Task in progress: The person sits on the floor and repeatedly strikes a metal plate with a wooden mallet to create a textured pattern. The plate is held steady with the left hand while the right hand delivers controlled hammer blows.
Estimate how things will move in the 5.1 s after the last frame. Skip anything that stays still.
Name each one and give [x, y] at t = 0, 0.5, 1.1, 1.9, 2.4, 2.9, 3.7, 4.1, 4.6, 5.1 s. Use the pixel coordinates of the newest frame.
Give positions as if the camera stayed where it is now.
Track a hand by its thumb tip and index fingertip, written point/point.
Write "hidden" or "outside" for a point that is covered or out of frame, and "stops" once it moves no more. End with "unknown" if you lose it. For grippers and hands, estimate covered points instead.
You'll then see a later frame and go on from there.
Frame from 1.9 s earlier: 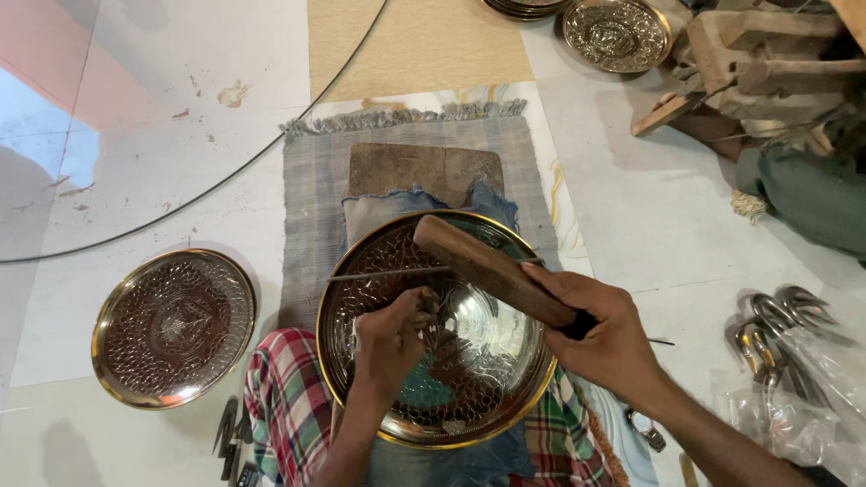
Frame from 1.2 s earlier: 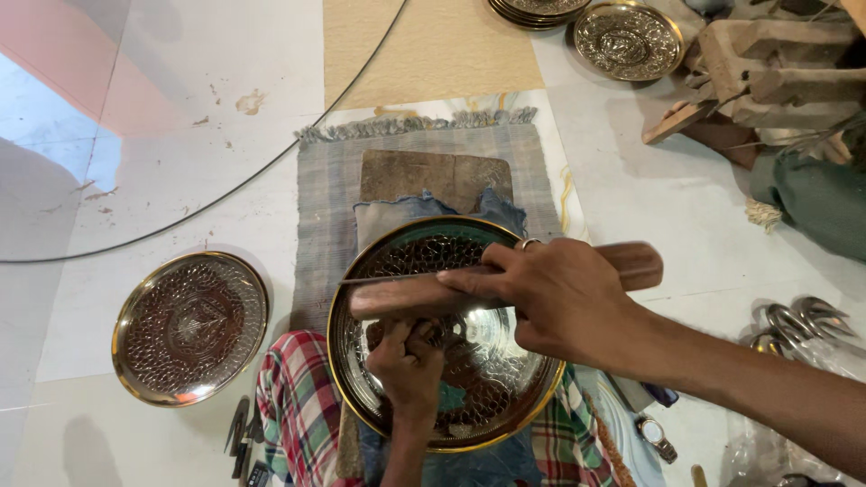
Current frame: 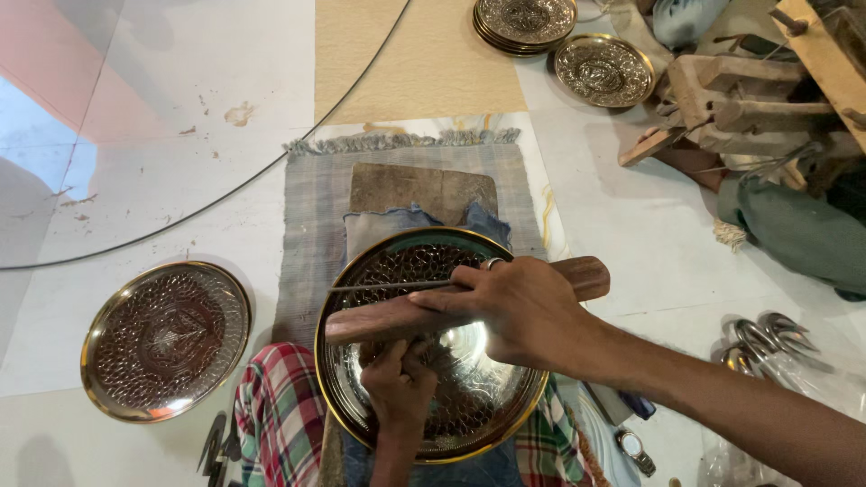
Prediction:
wooden mallet: [467, 300] [466, 293] [552, 412] [525, 387] [537, 386] [548, 393] [588, 377] [604, 291] [583, 343] [586, 324]
small metal chisel: [413, 346] [420, 339] [193, 425] hidden hidden hidden hidden [291, 416] [329, 282] [294, 345]
left hand: [408, 346]/[413, 327] [408, 343]/[415, 324] [206, 405]/[195, 399] [196, 452]/[191, 442] [246, 413]/[243, 404] [278, 414]/[276, 405] [259, 422]/[260, 414] [294, 393]/[293, 382] [346, 274]/[335, 265] [316, 321]/[311, 321]
right hand: [506, 323]/[420, 298] [514, 336]/[448, 267] [528, 420]/[533, 402] [498, 391]/[501, 379] [507, 382]/[512, 374] [513, 371]/[519, 368] [550, 363]/[555, 364] [558, 305]/[569, 288] [542, 350]/[559, 339] [541, 362]/[555, 346]

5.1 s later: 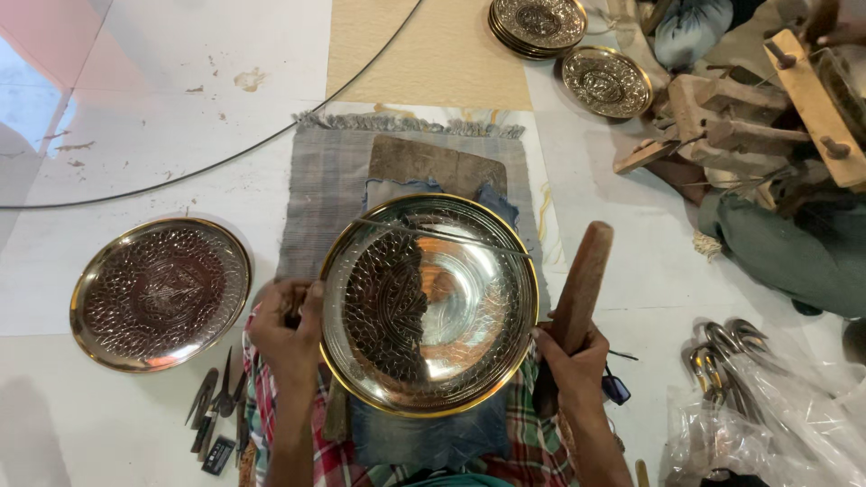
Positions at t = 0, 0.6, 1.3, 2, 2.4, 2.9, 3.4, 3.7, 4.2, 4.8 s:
wooden mallet: [574, 314] [553, 366] [541, 416] [564, 340] [544, 325] [463, 304] [551, 391] [521, 360] [469, 316] [492, 330]
small metal chisel: [294, 308] [294, 352] [468, 314] [467, 324] [449, 328] [440, 335] [475, 337] [452, 338] [447, 338] [441, 338]
left hand: [317, 287]/[312, 287] [310, 347]/[316, 328] [445, 321]/[479, 301] [439, 323]/[478, 318] [429, 327]/[457, 312] [423, 335]/[440, 312] [438, 343]/[482, 330] [436, 337]/[469, 322] [414, 348]/[419, 321] [421, 345]/[442, 317]
right hand: [528, 346]/[542, 333] [515, 383]/[526, 378] [511, 457]/[527, 423] [567, 407]/[582, 349] [557, 389]/[572, 325] [567, 387]/[513, 314] [540, 451]/[570, 400] [563, 422]/[573, 361] [552, 367]/[481, 297] [547, 397]/[524, 333]

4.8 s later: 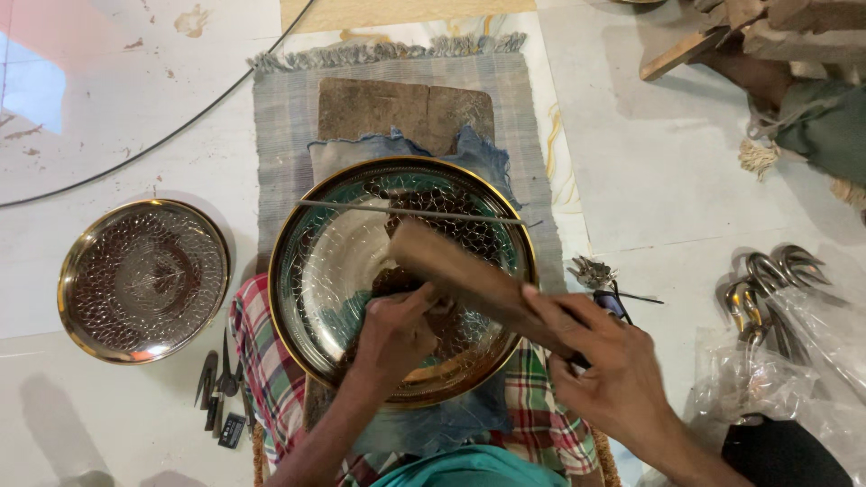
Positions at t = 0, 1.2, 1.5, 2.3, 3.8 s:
wooden mallet: [490, 294] [546, 348] [561, 353] [450, 278] [510, 254]
small metal chisel: [438, 302] [467, 297] [476, 303] [431, 313] [426, 291]
left hand: [418, 310]/[438, 279] [428, 311]/[469, 289] [436, 314]/[482, 297] [417, 322]/[428, 290] [410, 329]/[420, 291]
right hand: [553, 360]/[524, 296] [544, 418]/[568, 360] [547, 417]/[580, 362] [560, 341]/[492, 264] [546, 347]/[543, 263]

